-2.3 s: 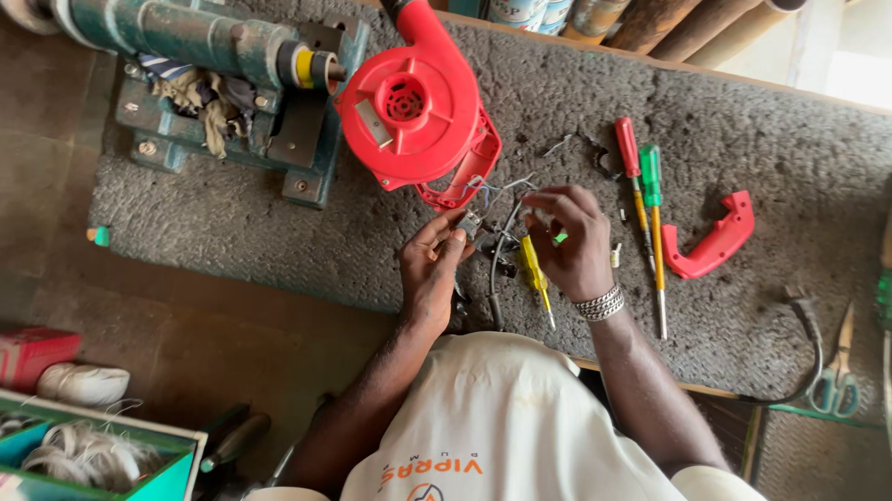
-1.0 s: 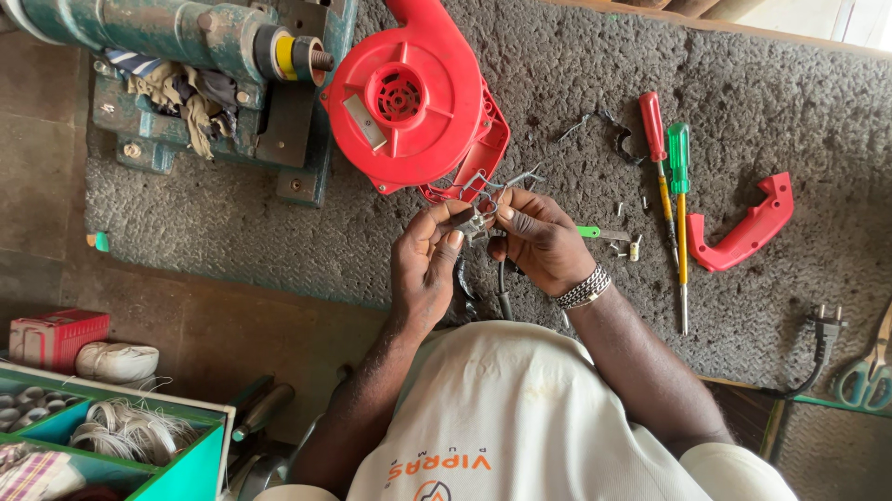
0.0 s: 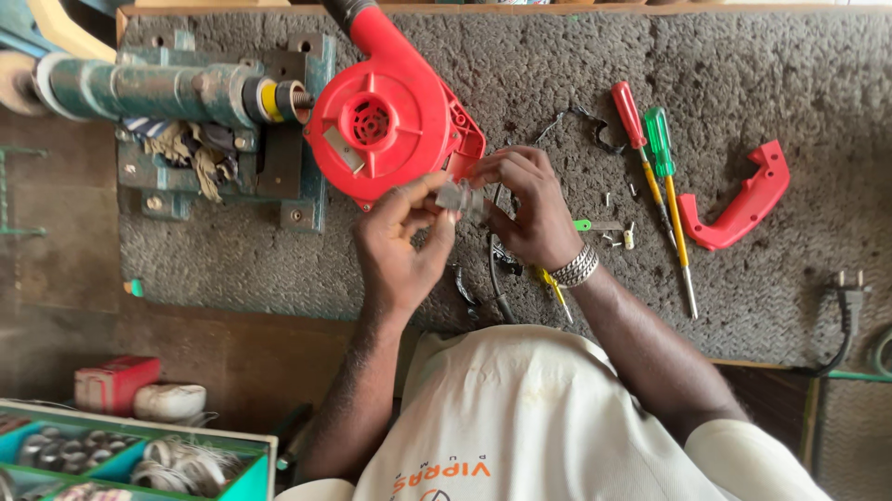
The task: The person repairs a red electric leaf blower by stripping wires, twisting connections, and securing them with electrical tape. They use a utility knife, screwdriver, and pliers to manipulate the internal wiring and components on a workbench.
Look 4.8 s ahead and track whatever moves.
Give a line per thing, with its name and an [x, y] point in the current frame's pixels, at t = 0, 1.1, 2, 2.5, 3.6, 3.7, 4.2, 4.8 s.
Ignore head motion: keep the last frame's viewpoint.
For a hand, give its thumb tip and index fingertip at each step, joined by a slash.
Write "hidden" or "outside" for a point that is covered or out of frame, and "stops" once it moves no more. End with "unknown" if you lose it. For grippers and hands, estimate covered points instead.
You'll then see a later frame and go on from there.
small grey trigger switch: [457, 199] [469, 126] [411, 236] [435, 236] stops
black power cord with wire ends: [492, 237] [505, 212] [521, 209] [522, 233] [508, 254] stops
left hand: [449, 210]/[441, 178] [431, 159]/[416, 173] [407, 249]/[406, 226] [429, 266]/[450, 278] [483, 239]/[487, 235] [481, 238]/[486, 234] [482, 242]/[486, 241] [490, 246]/[490, 242]
right hand: [476, 205]/[475, 180] [497, 190]/[498, 178] [503, 211]/[509, 192] [522, 226]/[520, 212] [527, 211]/[522, 189] [526, 211]/[523, 190] [527, 213]/[525, 197] [530, 211]/[527, 197]

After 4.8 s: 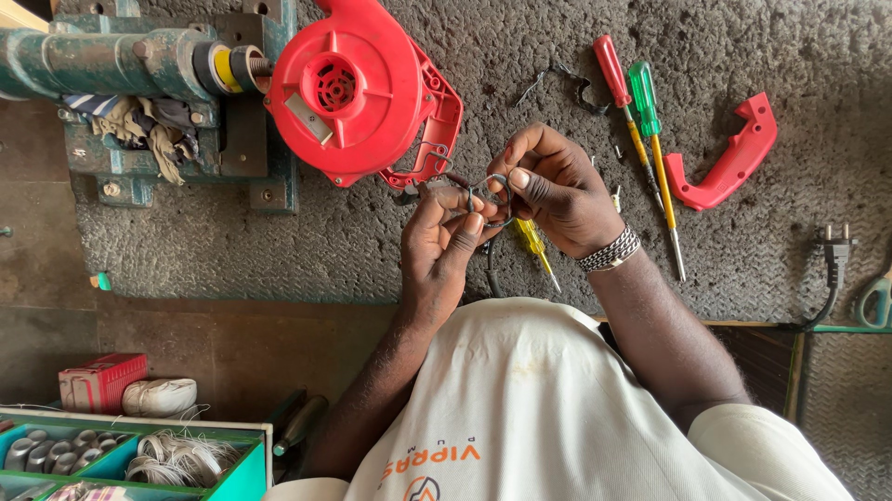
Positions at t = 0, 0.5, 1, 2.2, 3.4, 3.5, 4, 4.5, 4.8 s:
green-handled utility knife: hidden hidden hidden hidden [535, 199] [535, 199] [547, 195] [620, 151] [618, 161]
black power cord with wire ends: [499, 223] [497, 218] [498, 217] [482, 218] [482, 214] [471, 212] [475, 219] [467, 215] [463, 222]
left hand: [477, 215]/[478, 211] [481, 221]/[482, 216] [482, 221]/[484, 212] [469, 215]/[470, 190] [452, 204]/[456, 196] [441, 203]/[446, 195] [445, 214]/[451, 204] [466, 217]/[470, 198] [452, 215]/[464, 201]
right hand: [518, 176]/[514, 162] [518, 174]/[518, 163] [521, 178]/[507, 173] [484, 221]/[499, 206] [506, 208]/[505, 190] [548, 178]/[544, 162] [570, 199]/[561, 182] [626, 151]/[626, 145] [620, 161]/[622, 135]

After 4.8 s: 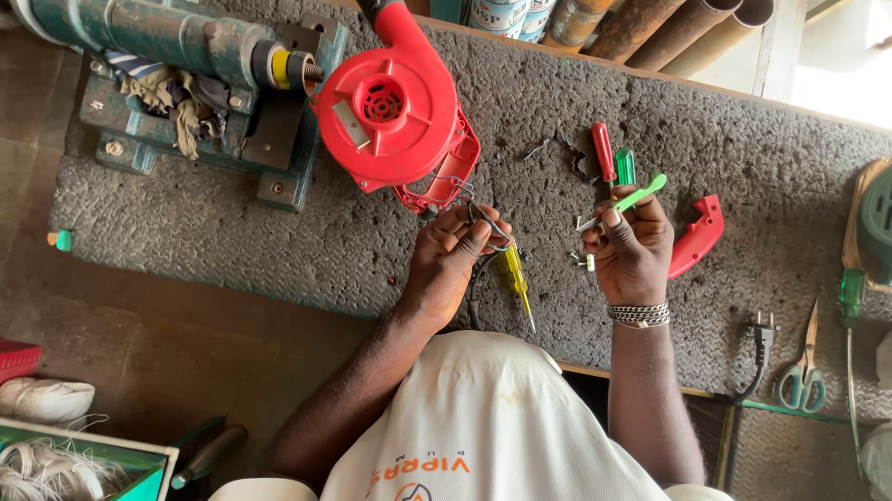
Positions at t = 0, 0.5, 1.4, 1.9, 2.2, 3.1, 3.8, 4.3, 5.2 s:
green-handled utility knife: [627, 202] [624, 223] [580, 231] [553, 234] [550, 243] [568, 240] [551, 249] [557, 255] [560, 237]
left hand: [484, 226]/[493, 218] [480, 220]/[488, 214] [485, 217]/[480, 221] [486, 221]/[490, 211] [492, 226]/[495, 212] [516, 250]/[492, 191] [500, 234]/[481, 182] [489, 232]/[488, 214] [481, 232]/[482, 217]
right hand: [616, 212]/[618, 193] [608, 214]/[597, 207] [567, 225]/[557, 219] [528, 232]/[528, 220] [511, 244]/[527, 231] [538, 227]/[551, 224] [520, 240]/[534, 234] [544, 238]/[541, 220] [529, 232]/[537, 219]

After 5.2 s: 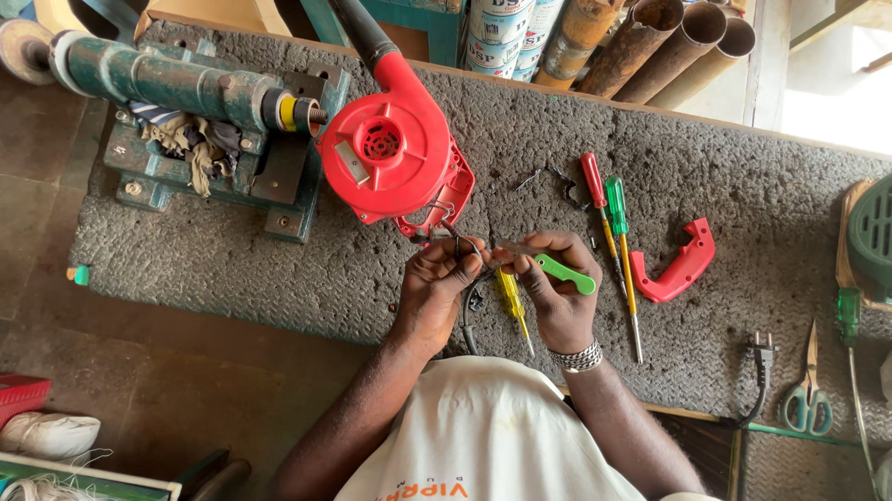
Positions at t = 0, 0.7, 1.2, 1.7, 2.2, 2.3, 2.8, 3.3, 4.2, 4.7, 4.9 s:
green-handled utility knife: [549, 264] [538, 278] [537, 276] [537, 273] [538, 270] [538, 270] [537, 269] [540, 271] [545, 277] stops
right hand: [521, 261]/[528, 248] [505, 267]/[516, 265] [505, 264]/[516, 262] [506, 261]/[516, 254] [506, 258]/[513, 252] [506, 258]/[512, 251] [506, 255]/[512, 251] [509, 256]/[513, 251] [509, 264]/[514, 259] stops

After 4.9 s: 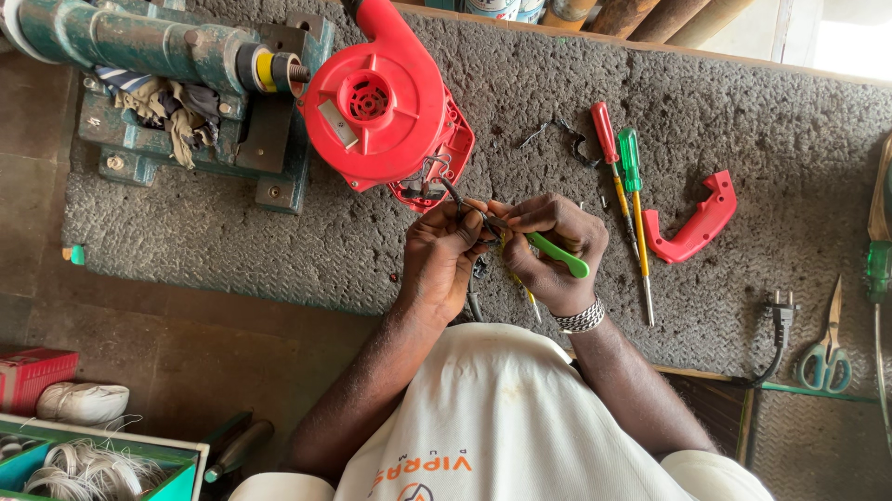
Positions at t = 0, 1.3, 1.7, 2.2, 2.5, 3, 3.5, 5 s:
green-handled utility knife: [545, 246] [546, 262] [546, 265] [545, 267] [545, 268] [546, 269] [547, 271] [497, 201]
right hand: [510, 232]/[515, 227] [507, 246]/[519, 246] [509, 250]/[522, 248] [507, 252]/[520, 250] [505, 251]/[520, 251] [507, 253]/[520, 251] [507, 253]/[520, 256] [487, 237]/[499, 229]

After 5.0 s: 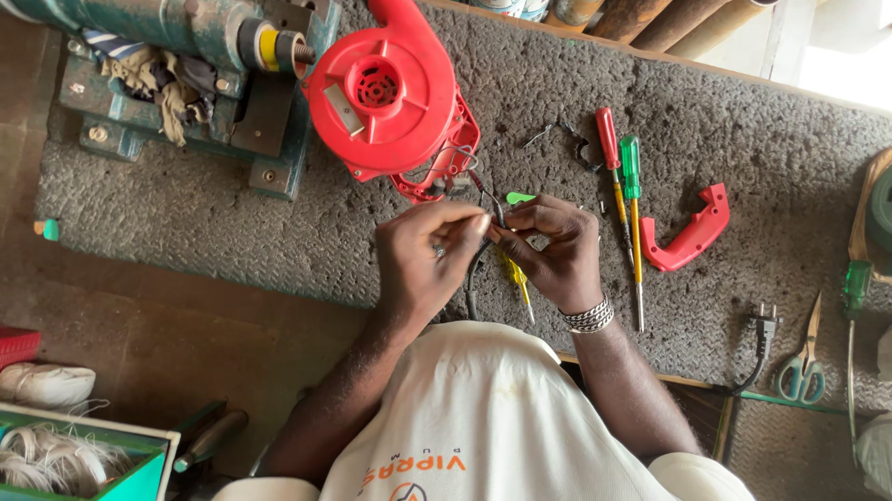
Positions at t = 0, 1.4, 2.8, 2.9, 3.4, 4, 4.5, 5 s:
left hand: [478, 219]/[474, 214] [489, 220]/[488, 216] [488, 212]/[491, 207] [489, 213]/[490, 208] [486, 222]/[483, 217] [482, 210]/[479, 212] [491, 207]/[488, 207] [489, 211]/[484, 205]
right hand: [496, 235]/[508, 227] [515, 234]/[514, 218] [523, 212]/[516, 206] [521, 212]/[517, 205] [500, 220]/[501, 208] [521, 211]/[508, 199] [506, 217]/[505, 210] [501, 214]/[505, 205]

